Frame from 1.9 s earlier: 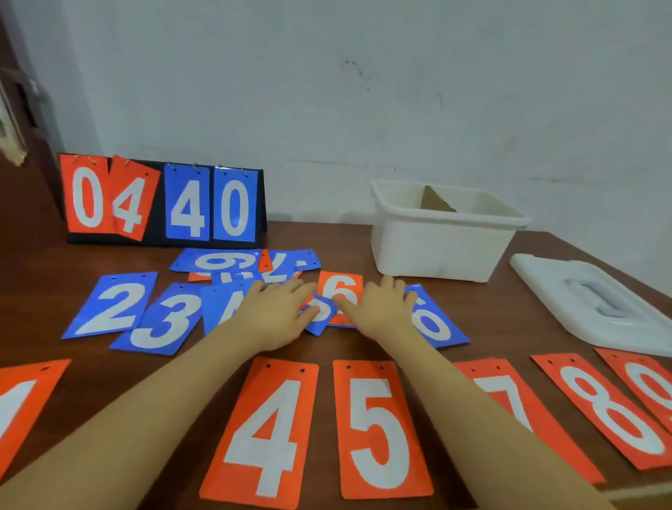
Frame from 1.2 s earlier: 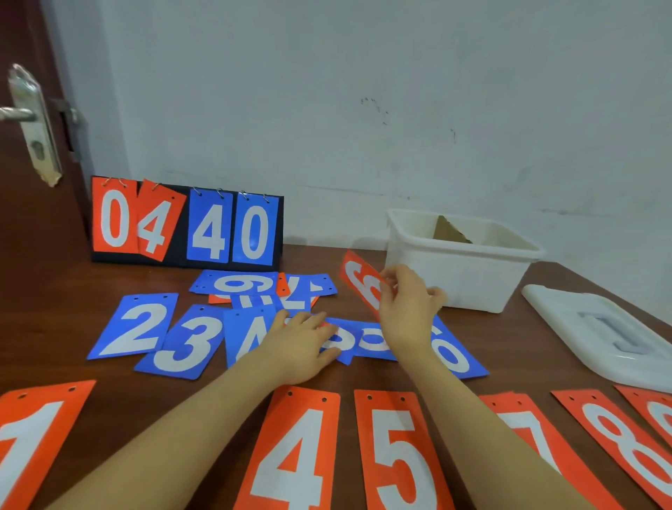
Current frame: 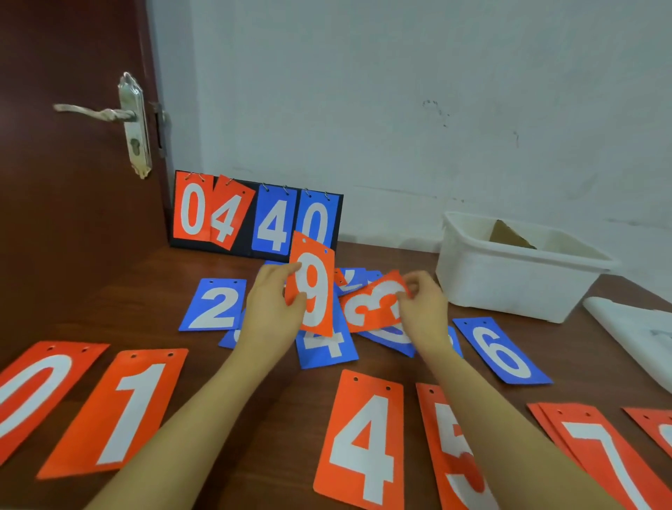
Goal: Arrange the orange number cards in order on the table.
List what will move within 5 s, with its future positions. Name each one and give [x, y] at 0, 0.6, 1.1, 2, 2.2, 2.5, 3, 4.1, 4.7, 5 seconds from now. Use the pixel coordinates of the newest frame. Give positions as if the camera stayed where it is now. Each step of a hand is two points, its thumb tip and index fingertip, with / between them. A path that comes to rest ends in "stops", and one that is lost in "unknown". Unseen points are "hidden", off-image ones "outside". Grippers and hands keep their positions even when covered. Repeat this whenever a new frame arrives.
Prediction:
orange 9 card: [312, 284] [363, 307] [273, 401] [252, 343] [384, 338] [613, 396] outside outside stops
orange 3 card: [373, 303] [424, 318] [328, 357] [267, 402] stops
blue 9 card: [293, 274] [293, 274] [293, 274] [293, 274] [293, 274] [293, 274] [293, 274] [293, 274] [281, 275] [274, 279]
blue 7 card: hidden hidden hidden hidden hidden hidden hidden [365, 288] [361, 291] [382, 283]
left hand: [301, 287]/[295, 259] [363, 328]/[356, 298] [275, 358]/[278, 333] [242, 371]/[231, 312] [370, 365]/[370, 307] [593, 416]/[593, 362] outside [330, 311]/[323, 293] [334, 290]/[327, 281] [323, 285]/[313, 280]
right hand: [404, 293]/[401, 280] [489, 311]/[518, 268] [333, 364]/[341, 304] [308, 350]/[323, 332] [411, 354]/[423, 320] [639, 411]/[640, 372] outside [372, 303]/[368, 297] [371, 288]/[377, 281] [337, 282]/[343, 282]

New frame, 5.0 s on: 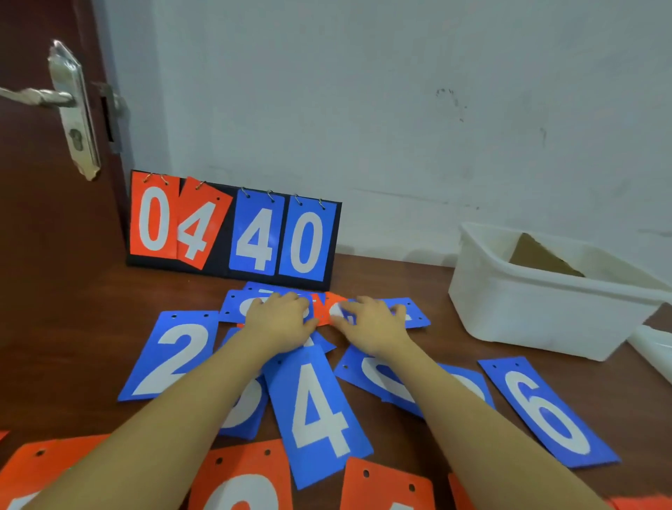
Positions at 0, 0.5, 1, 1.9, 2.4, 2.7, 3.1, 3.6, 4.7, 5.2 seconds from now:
orange 6 card: hidden [326, 331] [329, 329] [326, 283] [325, 288] [367, 249] [432, 350] outside outside outside
orange 2 card: hidden hidden hidden [368, 332] [370, 314] [400, 261] [448, 342] [433, 459] outside outside
blue 9 card: [257, 306] hidden hidden [204, 354] stops
blue 7 card: [391, 313] [414, 329] [411, 321] stops
left hand: [317, 316]/[305, 307] [318, 326]/[319, 309] [310, 326]/[315, 308] [312, 282]/[304, 253] [309, 279]/[313, 266] [387, 285]/[373, 235] [425, 353]/[435, 340] outside/[370, 470] outside/[102, 480] outside/[353, 442]
right hand: [335, 311]/[342, 308] [320, 319]/[343, 312] [321, 326]/[342, 336] [358, 341]/[374, 334] [370, 313]/[373, 326] [411, 232]/[397, 251] [472, 345]/[458, 318] [479, 490]/[497, 498] outside/[291, 495] outside/[483, 506]

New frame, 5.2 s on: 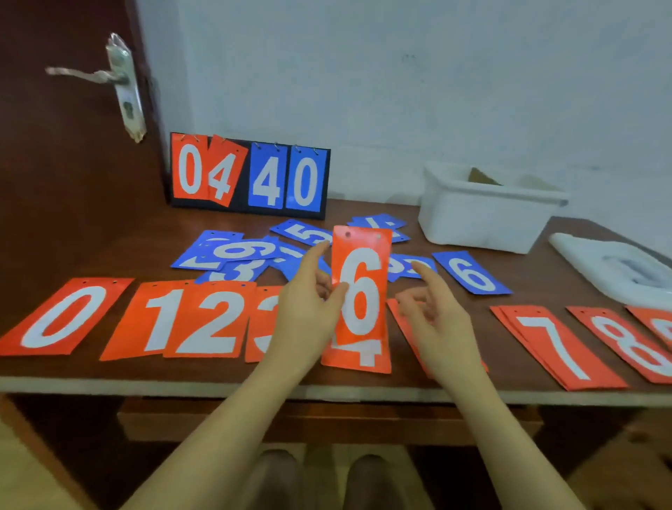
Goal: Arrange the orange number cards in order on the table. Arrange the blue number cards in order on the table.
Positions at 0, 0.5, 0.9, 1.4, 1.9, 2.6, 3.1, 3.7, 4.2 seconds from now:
orange 6 card: [360, 287] [498, 322] [517, 341] [510, 336] stops
stack of orange 7 cards: [554, 346] [543, 337] [562, 344] [576, 344] stops
blue 0 card: [371, 261] [371, 261] [371, 261] [368, 256] [401, 262] [414, 223] [401, 219] [336, 213] [244, 196]
blue 8 card: [415, 267] [415, 267] [415, 267] [427, 266] [427, 275] [434, 252] [415, 268] [326, 271] [245, 250]
left hand: [346, 282]/[333, 238] [492, 312]/[482, 289] [501, 325]/[487, 305] [448, 277]/[438, 267] [413, 260]/[407, 247] [402, 224]/[375, 195] [372, 196]/[352, 166] [308, 222]/[307, 217] [218, 205]/[217, 205]
right hand: [402, 297]/[400, 268] [526, 320]/[509, 317] [536, 319]/[525, 312] [468, 274]/[498, 272] [456, 259]/[466, 256] [435, 223]/[443, 213] [427, 231]/[438, 226] [353, 246]/[359, 245] [279, 214]/[262, 206]

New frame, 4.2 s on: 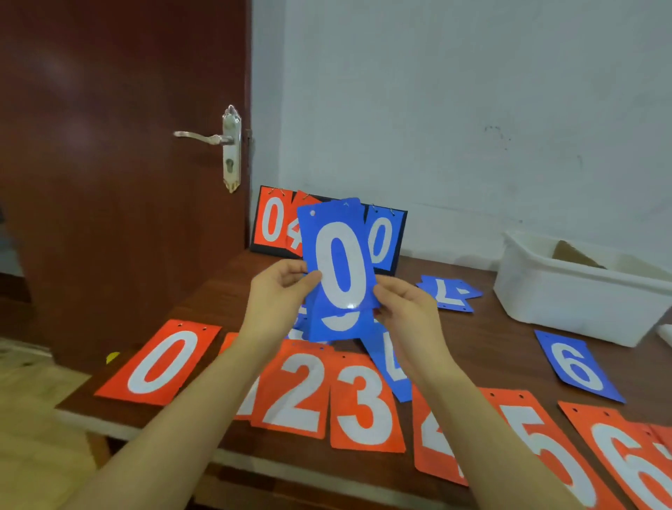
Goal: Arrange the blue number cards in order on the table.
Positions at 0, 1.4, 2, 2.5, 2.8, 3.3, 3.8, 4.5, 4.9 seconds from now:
blue 0 card: [338, 263] [238, 278] stops
blue 8 card: [338, 321] [458, 304] [592, 347] [667, 390] [638, 364] outside stops
blue 4 card: [391, 360] [391, 360] [391, 360] [391, 360] [391, 360] [398, 363] [413, 313] [420, 332] [420, 332]
blue 0 card: [359, 315] [359, 315] [359, 315] [359, 315] [359, 315] [359, 313] [358, 312] [372, 288] [371, 301]
left hand: [316, 271]/[315, 271] [449, 296]/[443, 269] [592, 333]/[586, 320] [613, 382]/[596, 360] [600, 349]/[587, 331] [393, 330]/[382, 312] [373, 316]/[357, 286] [365, 281]/[369, 283] [353, 299]/[348, 287]
right hand: [373, 286]/[358, 277] [480, 305]/[479, 287] [651, 350]/[635, 360] outside [652, 355]/[643, 349] [398, 333]/[417, 334] [420, 293]/[430, 295] [382, 291]/[381, 281] [401, 298]/[399, 294]

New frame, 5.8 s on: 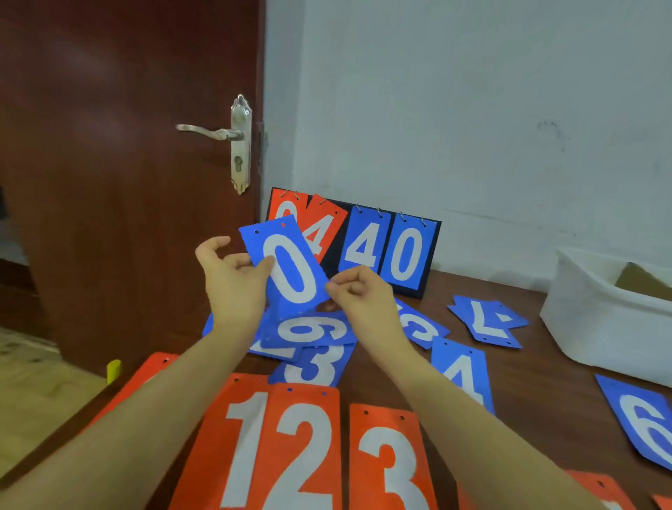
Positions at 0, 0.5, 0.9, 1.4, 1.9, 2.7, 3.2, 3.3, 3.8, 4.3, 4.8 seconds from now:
blue 4 card: [463, 379] [463, 379] [463, 379] [463, 379] [463, 379] [463, 379] [463, 379] [463, 379] [426, 368] [412, 355] [412, 355]
blue 0 card: [286, 267] [239, 316] stops
blue 9 card: [311, 329] [327, 332] [344, 329] [390, 348] [399, 346] [395, 345] [458, 316] [496, 320] [508, 377] [513, 369] [513, 369]
blue 2 card: [273, 339] [273, 339] [296, 327] [313, 319] [300, 327] [289, 331] stops
blue 3 card: [313, 366] [313, 366] [313, 366] [313, 366] [346, 354] [358, 347] [360, 346] [366, 345] stops
blue 5 card: [418, 325] [418, 325] [418, 325] [418, 325] [418, 325] [418, 325] [418, 325] [418, 325] [418, 325] [400, 310] [421, 285]
left hand: [269, 253]/[234, 238] [233, 302]/[235, 291] [301, 325]/[291, 305] [313, 329]/[312, 307] [306, 337]/[306, 316] [374, 355]/[371, 331] [407, 337]/[392, 314] [433, 347]/[426, 321] [435, 365]/[426, 351] [392, 314]/[379, 301] [420, 335]/[414, 296]
right hand: [327, 283]/[332, 282] [314, 325]/[320, 310] [337, 313]/[346, 305] [401, 328]/[409, 307] [352, 335]/[349, 325] [391, 345]/[418, 337] [478, 315]/[487, 305] [515, 318]/[516, 302] [527, 375]/[516, 360] [405, 320]/[430, 321] [443, 298]/[438, 280]

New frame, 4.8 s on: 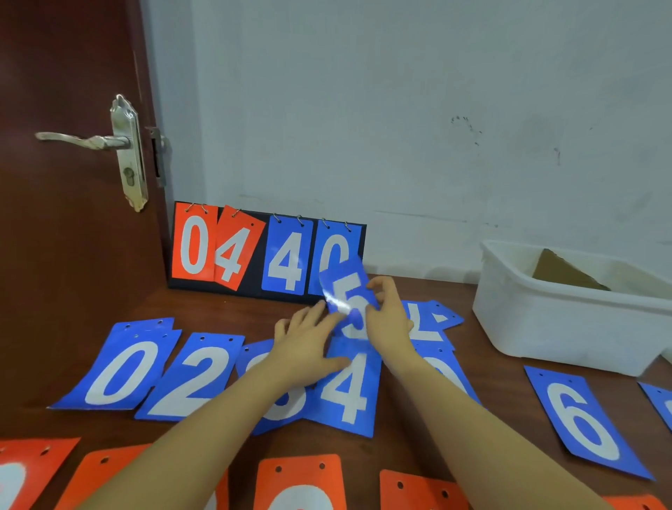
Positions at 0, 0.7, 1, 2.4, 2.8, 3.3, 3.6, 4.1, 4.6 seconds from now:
blue 9 card: [446, 373] [452, 391] [440, 380] outside outside outside outside outside outside
blue 5 card: [348, 298] [421, 351] [408, 378] [427, 399] stops
left hand: [350, 353]/[343, 309] [413, 344]/[395, 299] [401, 367]/[381, 325] outside outside outside outside [496, 348]/[480, 331] [409, 320]/[400, 304]
right hand: [373, 308]/[365, 289] [450, 358]/[461, 352] [448, 390]/[482, 374] outside outside outside outside [528, 347]/[519, 352] [441, 344]/[451, 353]

